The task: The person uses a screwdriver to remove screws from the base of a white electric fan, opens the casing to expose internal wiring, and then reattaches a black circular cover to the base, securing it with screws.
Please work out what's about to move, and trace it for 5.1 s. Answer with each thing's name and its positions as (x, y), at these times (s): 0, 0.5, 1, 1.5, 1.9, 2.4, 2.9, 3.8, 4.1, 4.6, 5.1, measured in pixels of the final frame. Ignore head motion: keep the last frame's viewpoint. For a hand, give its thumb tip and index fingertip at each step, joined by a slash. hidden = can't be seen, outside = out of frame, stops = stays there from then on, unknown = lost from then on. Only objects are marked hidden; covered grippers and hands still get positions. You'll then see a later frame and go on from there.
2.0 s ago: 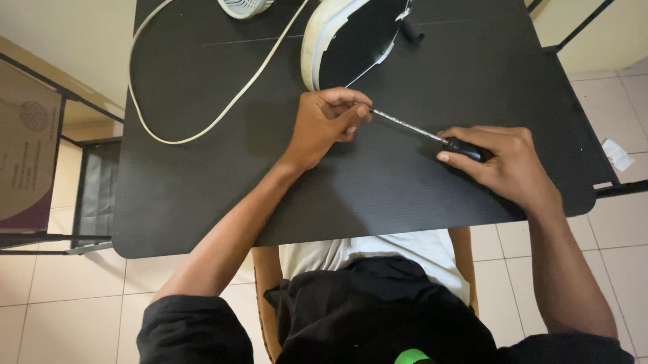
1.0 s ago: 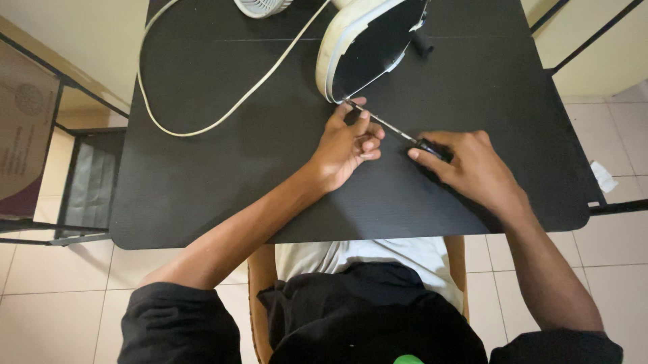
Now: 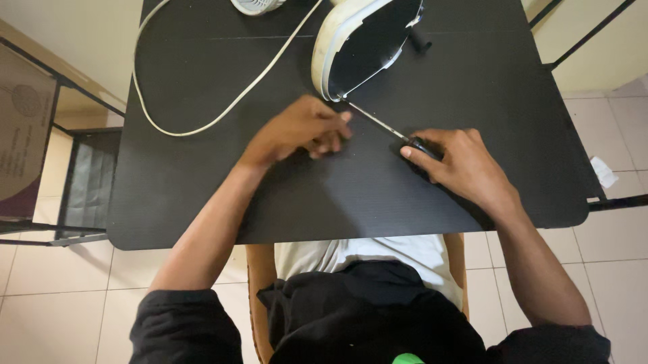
left hand: (350, 115)/(344, 132) (339, 98)/(325, 67) stops
right hand: (406, 156)/(414, 147) (410, 159)/(423, 134) (407, 157)/(424, 129) (403, 159)/(421, 133) (408, 151)/(425, 131) stops

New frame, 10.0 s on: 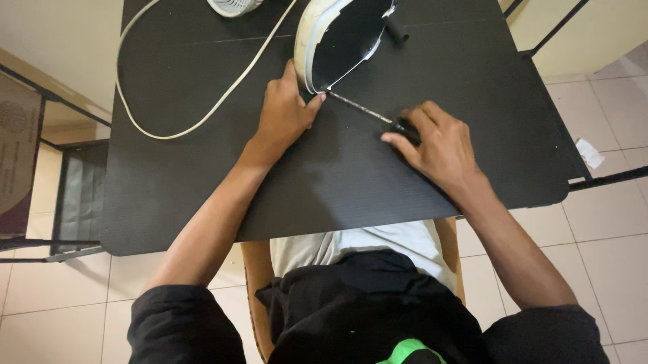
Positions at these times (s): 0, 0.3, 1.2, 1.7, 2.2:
right hand: (387, 140)/(407, 118) (388, 133)/(406, 114) (388, 138)/(408, 120) (385, 138)/(396, 123) (389, 132)/(391, 137)

